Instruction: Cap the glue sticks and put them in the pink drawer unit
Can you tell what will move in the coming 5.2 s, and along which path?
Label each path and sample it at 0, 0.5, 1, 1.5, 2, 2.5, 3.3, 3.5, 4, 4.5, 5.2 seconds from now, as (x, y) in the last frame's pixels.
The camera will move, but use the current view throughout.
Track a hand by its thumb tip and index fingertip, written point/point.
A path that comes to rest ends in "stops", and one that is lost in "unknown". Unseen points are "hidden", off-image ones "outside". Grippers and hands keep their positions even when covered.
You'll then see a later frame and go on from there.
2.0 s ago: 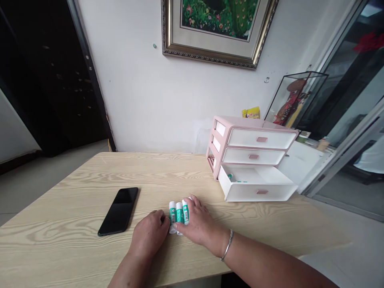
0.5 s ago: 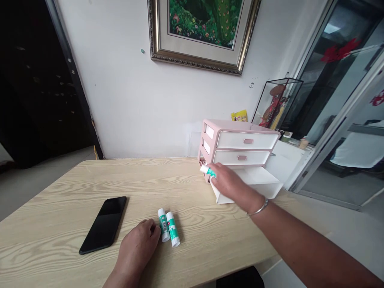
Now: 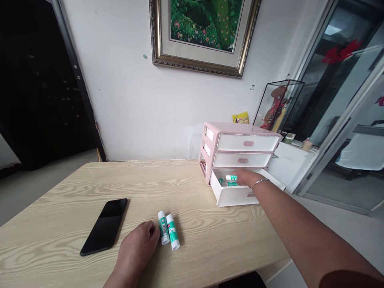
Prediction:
white bottom drawer with pink handle: (243, 192) (243, 192) (243, 192) (243, 192) (243, 192) (243, 192) (249, 186) (245, 181) (240, 176) (232, 176) (232, 176)
green and white glue stick: (164, 227) (164, 227) (163, 221) (172, 227) (225, 170) hidden hidden hidden hidden hidden hidden
left hand: (154, 229)/(152, 239) (154, 229)/(153, 239) (152, 226)/(152, 237) (153, 228)/(151, 241) (154, 228)/(151, 240) (153, 227)/(150, 240) (153, 227)/(151, 240) (153, 227)/(151, 240) (154, 227)/(152, 239) (155, 227)/(156, 236) (156, 220)/(161, 186)
right hand: (239, 185)/(234, 183) (218, 177)/(219, 177) (162, 231)/(168, 220) (183, 232)/(175, 228) (232, 176)/(223, 169) unknown

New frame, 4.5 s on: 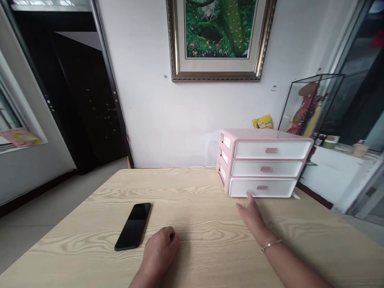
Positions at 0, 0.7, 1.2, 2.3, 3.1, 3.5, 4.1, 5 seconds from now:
left hand: (175, 233)/(176, 242) (175, 226)/(180, 193) (174, 212)/(179, 181) (167, 216)/(160, 180) (166, 214)/(159, 178) (167, 213)/(160, 176) (167, 214)/(161, 178) (168, 213)/(163, 180)
right hand: (235, 205)/(242, 195) (213, 202)/(207, 191) (204, 196)/(195, 183) (220, 205)/(220, 176) (221, 202)/(223, 171) (221, 202)/(222, 171) (218, 204)/(218, 172) (217, 204)/(215, 175)

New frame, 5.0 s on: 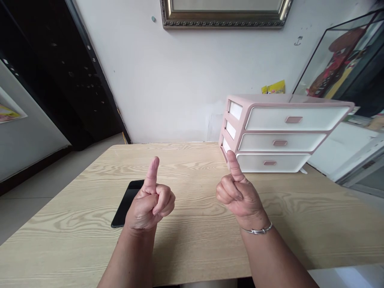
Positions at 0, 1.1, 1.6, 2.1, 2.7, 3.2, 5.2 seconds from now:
white bottom drawer with pink handle: (270, 163) (270, 163) (270, 163) (272, 164) (280, 173) (287, 182) (287, 182)
left hand: (165, 195)/(156, 158) (197, 237)/(195, 240) (193, 231)/(194, 238) (192, 229)/(194, 235) (192, 230)/(194, 237) (192, 233)/(193, 241) (194, 232)/(195, 239)

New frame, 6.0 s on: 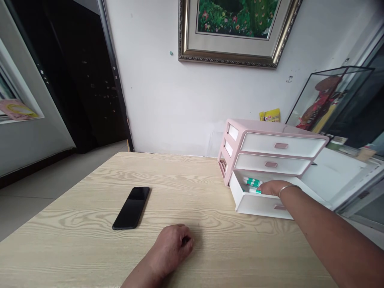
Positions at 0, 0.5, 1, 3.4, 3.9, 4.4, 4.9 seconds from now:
green and white glue stick: hidden (250, 180) hidden hidden (177, 218) (178, 218) (175, 210)
green and white glue stick: hidden (247, 182) hidden hidden (175, 225) (176, 226) (177, 215)
left hand: (188, 241)/(189, 247) (184, 224)/(186, 225) (168, 211)/(163, 200) unknown

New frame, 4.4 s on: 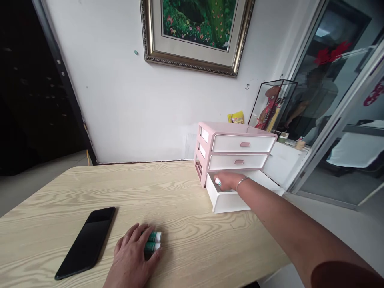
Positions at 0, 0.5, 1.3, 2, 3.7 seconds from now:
green and white glue stick: hidden (226, 173) (157, 224) (162, 229) (173, 233)
green and white glue stick: (153, 237) (148, 228) (134, 224) (133, 225) (136, 222)
green and white glue stick: (151, 246) (151, 233) (141, 229) (139, 228) (142, 227)
green and white glue stick: hidden (219, 174) (178, 210) (145, 239) (149, 236)
green and white glue stick: hidden (223, 172) (152, 239) (154, 238) (162, 243)
left hand: (154, 246)/(154, 229) (146, 239)/(147, 223) (140, 233)/(140, 221) (150, 239)/(145, 223) (145, 240)/(144, 228)
right hand: (224, 189)/(216, 184) (214, 180)/(211, 171) (148, 228)/(154, 210) (156, 235)/(161, 213) unknown

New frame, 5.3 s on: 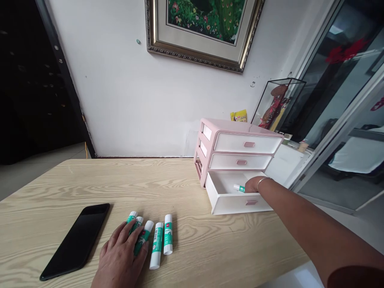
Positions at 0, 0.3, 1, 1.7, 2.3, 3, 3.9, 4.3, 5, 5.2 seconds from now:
white bottom drawer with pink handle: (245, 198) (245, 198) (245, 198) (234, 180) stops
green and white glue stick: (136, 226) (136, 226) (136, 226) (136, 226) (136, 226) (136, 226) (136, 226) (136, 226) (145, 226) (147, 226)
green and white glue stick: hidden hidden (238, 205) (220, 182) (171, 205) (168, 218) (170, 218) (175, 219) (179, 224) (180, 226)
green and white glue stick: hidden hidden (246, 206) (223, 181) (175, 203) (168, 211) (170, 211) (173, 211) (181, 216) (183, 217)
left hand: (142, 240)/(143, 226) (142, 239)/(144, 226) (143, 238)/(144, 225) (144, 238)/(147, 226) (146, 240)/(148, 224) (153, 240)/(154, 223) (152, 242)/(150, 227) (139, 263)/(136, 245) (152, 262)/(150, 236) (152, 262)/(150, 236)

